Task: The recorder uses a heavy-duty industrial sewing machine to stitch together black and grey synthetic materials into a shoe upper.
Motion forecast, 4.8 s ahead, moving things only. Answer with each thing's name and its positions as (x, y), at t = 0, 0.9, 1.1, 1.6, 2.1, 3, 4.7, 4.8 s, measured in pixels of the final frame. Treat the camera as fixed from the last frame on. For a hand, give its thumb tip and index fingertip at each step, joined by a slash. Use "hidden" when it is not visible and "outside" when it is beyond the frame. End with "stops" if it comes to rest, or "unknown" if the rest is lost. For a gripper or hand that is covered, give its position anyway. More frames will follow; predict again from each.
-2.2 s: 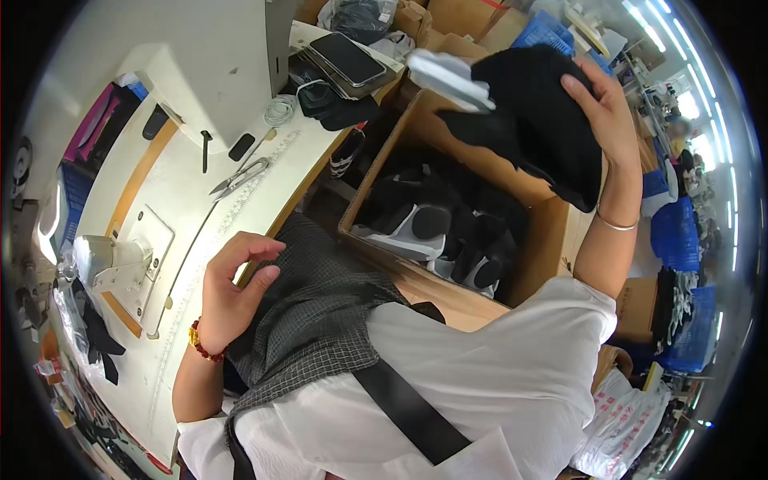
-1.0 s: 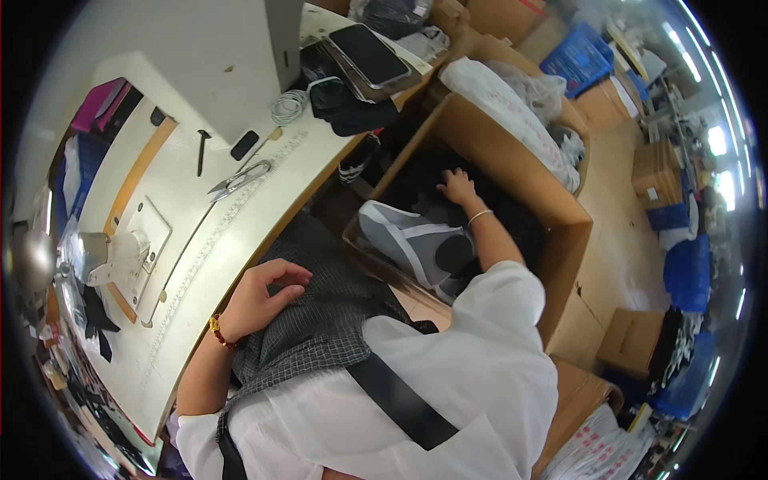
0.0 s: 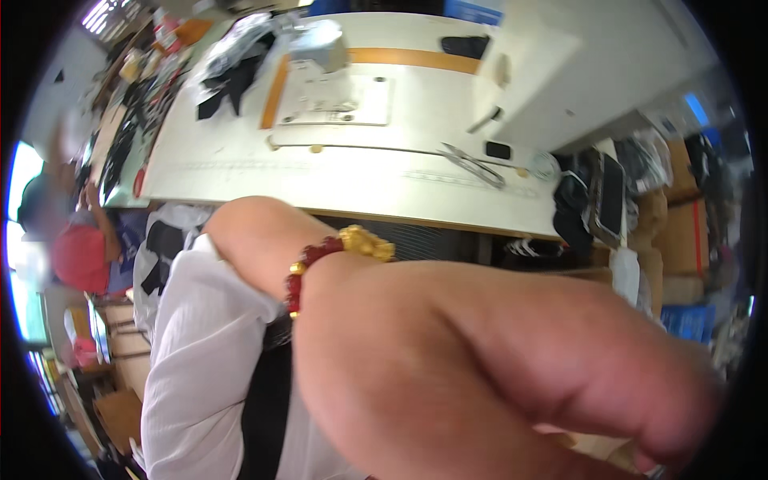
black and grey shoe upper: (166, 250) (166, 250) (166, 250) (193, 264) (139, 250) (329, 152) (322, 116) (303, 102)
left hand: outside (53, 308)/(79, 356) (143, 267)/(158, 267) (186, 264)/(171, 273) (132, 261)/(126, 269) (282, 86)/(285, 97) (234, 85)/(227, 95) (251, 77)/(239, 88)
right hand: (456, 343)/(464, 322) (228, 182)/(228, 182) (214, 182)/(212, 183) (253, 263)/(245, 264) (241, 257)/(225, 234) (438, 200)/(457, 169) (377, 66)/(374, 61) (363, 60)/(356, 51)

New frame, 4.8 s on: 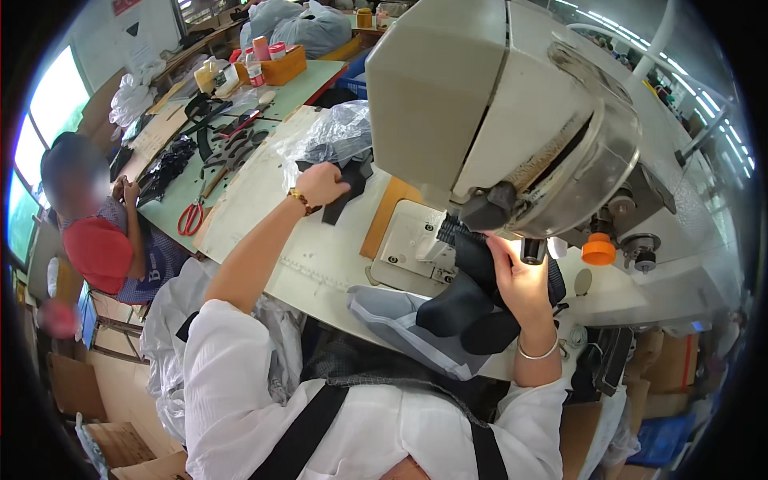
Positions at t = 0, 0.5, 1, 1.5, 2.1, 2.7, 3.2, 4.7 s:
black and grey shoe upper: (462, 305) (444, 305) (444, 305) (444, 305) (444, 305) (444, 305) (444, 305) (488, 299)
black and grey patch with strip: (346, 188) (341, 217) (347, 197) (334, 226) (415, 308) (426, 290) (435, 290) (457, 288)
black and grey patch with strip: hidden hidden (288, 188) (329, 230) stops
left hand: (349, 179)/(332, 183) (327, 220)/(315, 216) (284, 166)/(279, 167) (348, 177)/(371, 156) (408, 320)/(424, 275) (428, 308)/(437, 294) (412, 302)/(435, 315) (433, 268)/(436, 268)
right hand: (490, 245)/(487, 235) (361, 264)/(361, 255) (360, 183)/(363, 196) (335, 200)/(343, 209) (424, 306)/(429, 297) (429, 291)/(438, 250) (447, 280)/(455, 266) (490, 275)/(475, 257)

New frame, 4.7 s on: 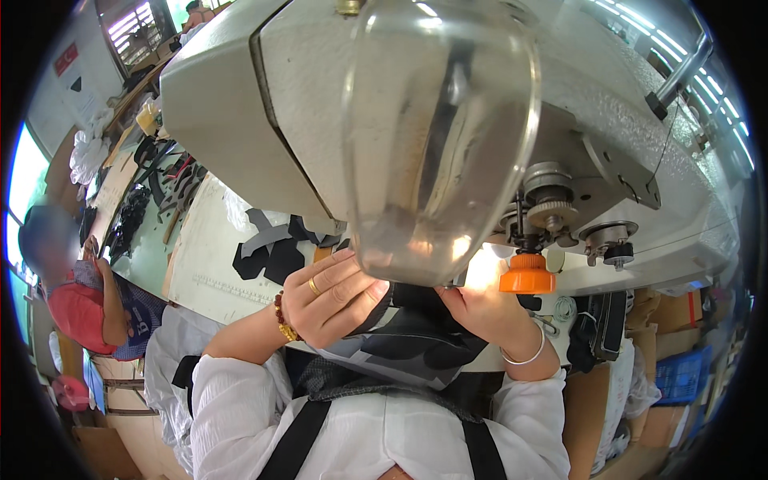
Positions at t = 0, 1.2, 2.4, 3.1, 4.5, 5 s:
black and grey shoe upper: (410, 330) (398, 324) (395, 329) (394, 328) (401, 330) (387, 311)
left hand: (373, 283)/(373, 284) (372, 273)/(376, 265) (374, 268)/(383, 259) (373, 266)/(380, 258) (377, 298)/(381, 286) (373, 267)/(377, 253)
right hand: (440, 278)/(415, 264) (429, 307)/(433, 294) (434, 285)/(434, 262) (432, 282)/(436, 272) (435, 275)/(438, 276) (424, 268)/(430, 243)

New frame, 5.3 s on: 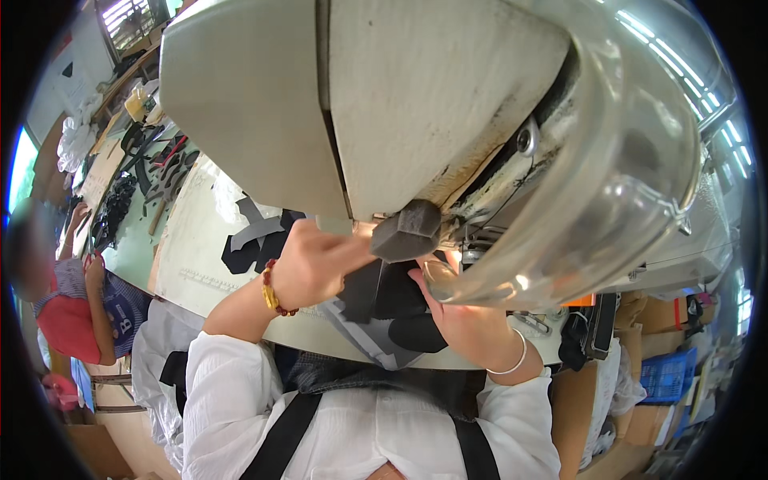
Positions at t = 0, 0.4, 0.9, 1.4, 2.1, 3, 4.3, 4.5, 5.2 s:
black and grey shoe upper: (396, 322) (401, 326) (393, 301) (404, 311) (399, 288) (422, 266) (392, 299) (390, 303) (485, 305)
black and grey patch with strip: (382, 292) (381, 292) (375, 289) (378, 275) (366, 258) (376, 272) (366, 289) (373, 287) (371, 294)
left hand: (349, 251)/(375, 240) (364, 278)/(378, 264) (353, 257)/(383, 243) (364, 289)/(360, 262) (374, 242)/(387, 239) (379, 226)/(384, 218) (348, 255)/(365, 250) (346, 254)/(371, 247) (353, 269)/(364, 263)
right hand: (421, 282)/(425, 261) (421, 278)/(423, 256) (424, 268)/(430, 253) (403, 309)/(411, 257) (425, 290)/(409, 262) (404, 296)/(409, 296) (406, 292)/(395, 269) (414, 294)/(408, 259) (408, 281)/(403, 257)

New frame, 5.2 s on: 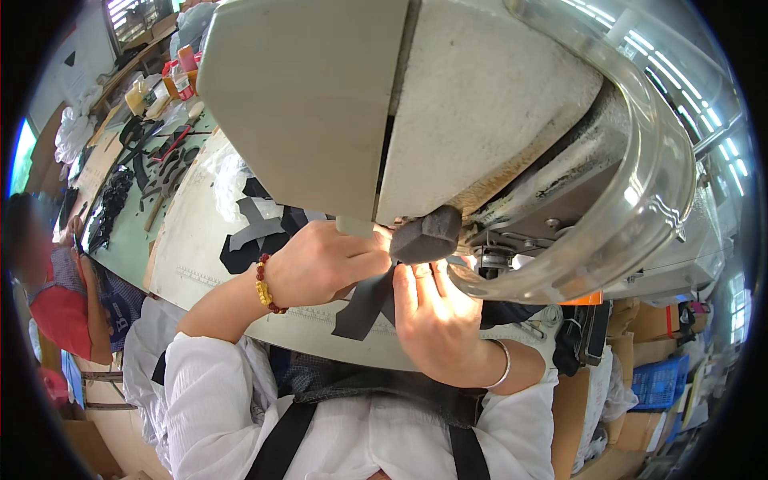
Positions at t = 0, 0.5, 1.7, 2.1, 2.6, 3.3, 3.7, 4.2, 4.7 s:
black and grey shoe upper: (486, 310) (401, 281) (381, 284) (386, 290) (381, 282) (383, 278) (374, 281) (412, 276) (421, 282)
black and grey patch with strip: (374, 298) (404, 302) (402, 282) (397, 270) (390, 259) (396, 261) (392, 276) (404, 289) (412, 294)
left hand: (356, 272)/(370, 266) (377, 270)/(385, 265) (362, 238)/(368, 245) (393, 255)/(366, 226) (386, 237)/(386, 228) (387, 240)/(390, 227) (377, 247)/(384, 236) (380, 271)/(389, 261) (386, 270)/(398, 265)
right hand: (411, 285)/(407, 261) (444, 265)/(431, 250) (444, 281)/(432, 269) (428, 275)/(425, 279) (430, 283)/(434, 288) (435, 275)/(432, 278) (427, 283)/(429, 285) (442, 281)/(436, 276) (455, 272)/(424, 257)

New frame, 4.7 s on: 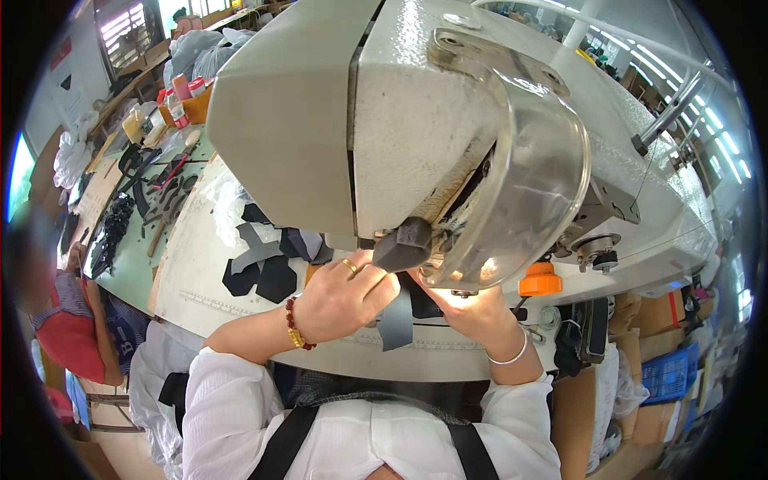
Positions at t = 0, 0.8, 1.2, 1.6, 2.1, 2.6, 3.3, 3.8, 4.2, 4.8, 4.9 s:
black and grey shoe upper: (414, 294) (407, 287) (376, 292) (397, 291) (404, 307) (403, 309) (407, 309) (512, 249) (493, 231) (418, 265) (425, 265)
black and grey patch with strip: (406, 306) (404, 296) (400, 288) (395, 294) (399, 293) (404, 294) (411, 283) (403, 264) (416, 265) (402, 277) (401, 281)
left hand: (380, 285)/(390, 278) (376, 279)/(387, 270) (368, 260)/(374, 249) (367, 280)/(374, 276) (370, 276)/(378, 271) (374, 279)/(392, 268) (372, 289)/(384, 268) (461, 277)/(463, 263) (440, 282)/(436, 266) (363, 250)/(379, 247) (363, 256)/(376, 245)
right hand: (446, 283)/(416, 270) (450, 290)/(420, 269) (455, 286)/(419, 265) (450, 281)/(412, 250) (457, 273)/(430, 264) (436, 271)/(428, 269) (441, 273)/(413, 243) (443, 271)/(414, 247) (445, 262)/(422, 238) (417, 264)/(413, 240) (415, 275)/(409, 255)

